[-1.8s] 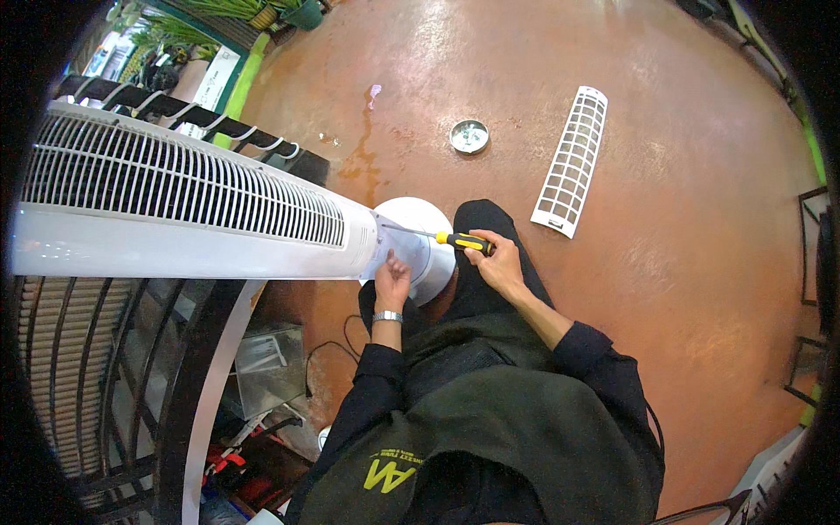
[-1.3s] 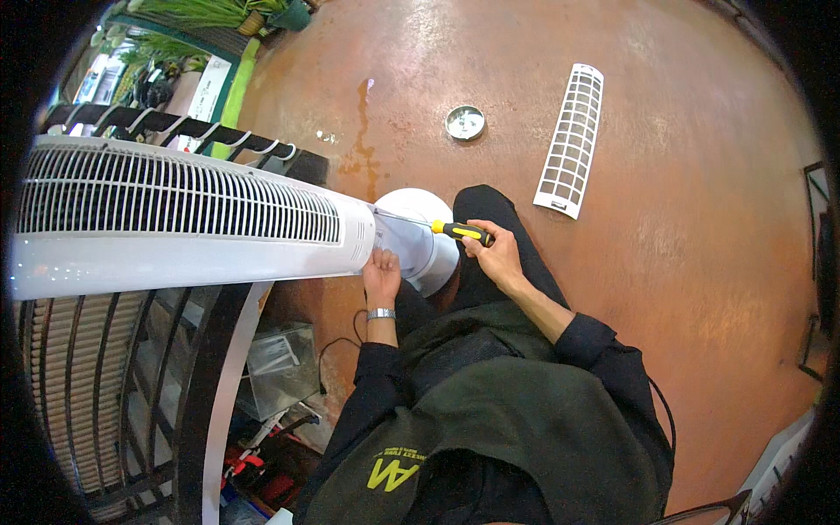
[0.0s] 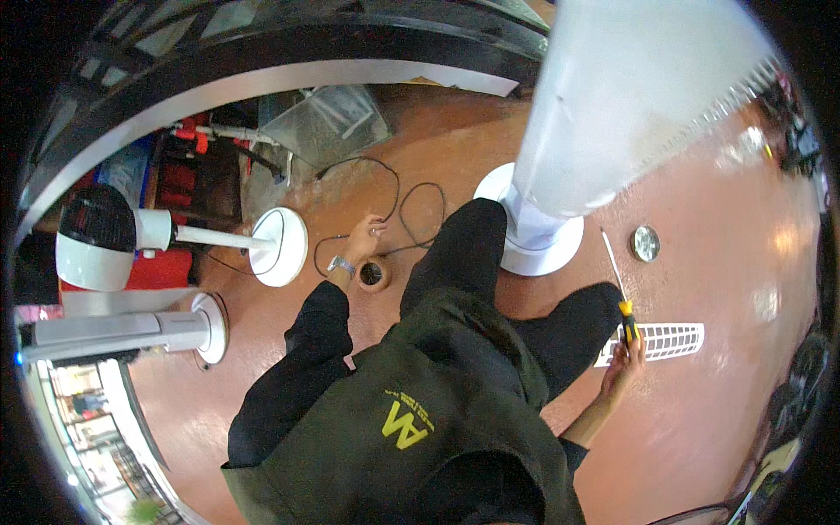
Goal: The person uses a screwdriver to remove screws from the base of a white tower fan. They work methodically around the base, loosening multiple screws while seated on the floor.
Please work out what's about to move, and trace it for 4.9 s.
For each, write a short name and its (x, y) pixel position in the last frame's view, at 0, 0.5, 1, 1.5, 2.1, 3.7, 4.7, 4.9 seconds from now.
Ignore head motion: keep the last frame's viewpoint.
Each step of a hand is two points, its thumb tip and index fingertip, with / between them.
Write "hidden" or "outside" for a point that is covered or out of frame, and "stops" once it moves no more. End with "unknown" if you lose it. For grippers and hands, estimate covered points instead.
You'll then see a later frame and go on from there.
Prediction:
yellow and black screwdriver: (625, 307) (678, 313) (645, 344) (545, 301) (557, 301) (504, 273) (508, 268) (503, 273)
left hand: (380, 231)/(385, 221) (367, 282)/(369, 269) (379, 233)/(379, 226) (510, 194)/(502, 151) (512, 169)/(520, 148) (510, 181)/(517, 147) (523, 135)/(542, 130) (531, 140)/(546, 131)
right hand: (637, 337)/(636, 326) (677, 353)/(672, 341) (658, 373)/(651, 363) (563, 325)/(546, 318) (560, 318)/(542, 308) (493, 300)/(500, 288) (507, 286)/(495, 271) (505, 288)/(493, 268)

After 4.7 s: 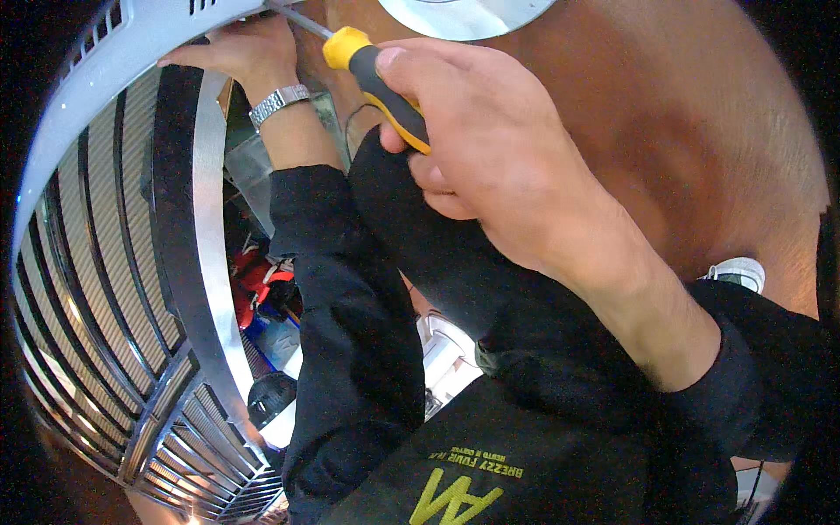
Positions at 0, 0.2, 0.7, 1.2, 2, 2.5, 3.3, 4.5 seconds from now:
yellow and black screwdriver: (348, 50) (354, 69) (347, 66) (350, 59) (349, 42) (377, 72) (386, 8) outside
left hand: (150, 55)/outside (142, 52)/outside (144, 46)/outside (147, 41)/outside (275, 16)/(325, 15) (340, 7)/(373, 12) (225, 10)/(250, 5) (133, 45)/outside
right hand: (392, 65)/(381, 70) (381, 79)/(360, 81) (382, 60)/(354, 83) (390, 77)/(362, 121) (379, 51)/(376, 46) unknown

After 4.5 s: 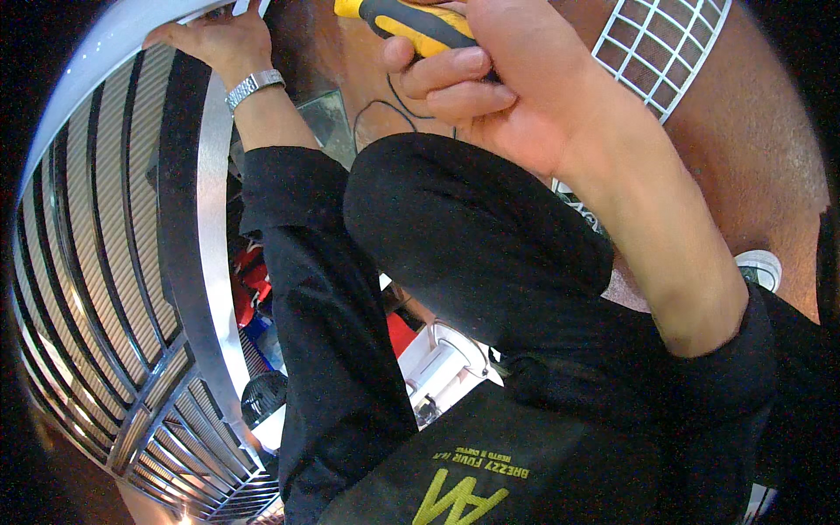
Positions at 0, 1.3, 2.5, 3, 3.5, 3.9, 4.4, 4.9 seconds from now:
yellow and black screwdriver: (367, 8) (336, 23) (332, 16) (334, 30) (333, 36) (362, 31) (350, 32) (347, 25)
left hand: (142, 49)/outside (131, 63)/(169, 1) outside outside outside outside outside (203, 7)/outside
right hand: outside/(390, 13) (345, 48)/(344, 11) (344, 17)/(355, 7) (356, 49)/(381, 62) (377, 47)/(372, 72) (406, 41)/(408, 52) (391, 49)/(395, 48) (383, 21)/(379, 41)

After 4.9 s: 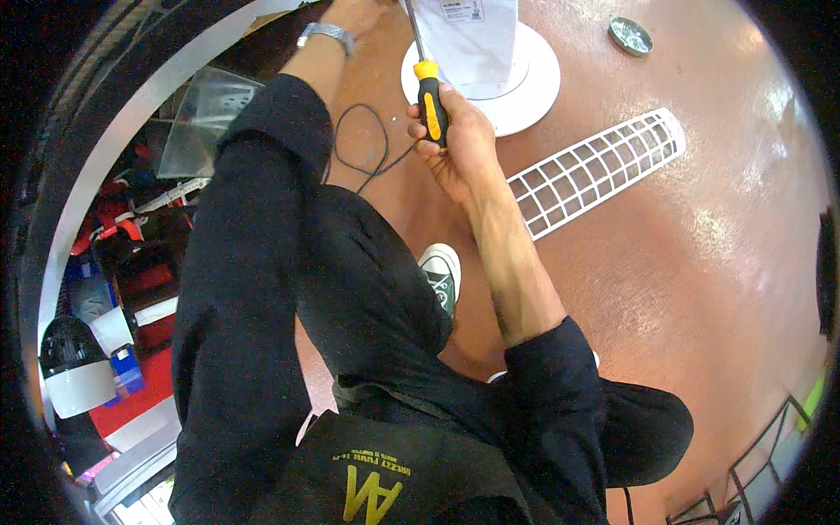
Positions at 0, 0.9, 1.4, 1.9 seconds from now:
left hand: outside outside (413, 24)/(424, 34) (410, 30)/(419, 35)
right hand: (447, 88)/(424, 93) (422, 97)/(438, 73) (426, 80)/(436, 73) (423, 97)/(408, 108)

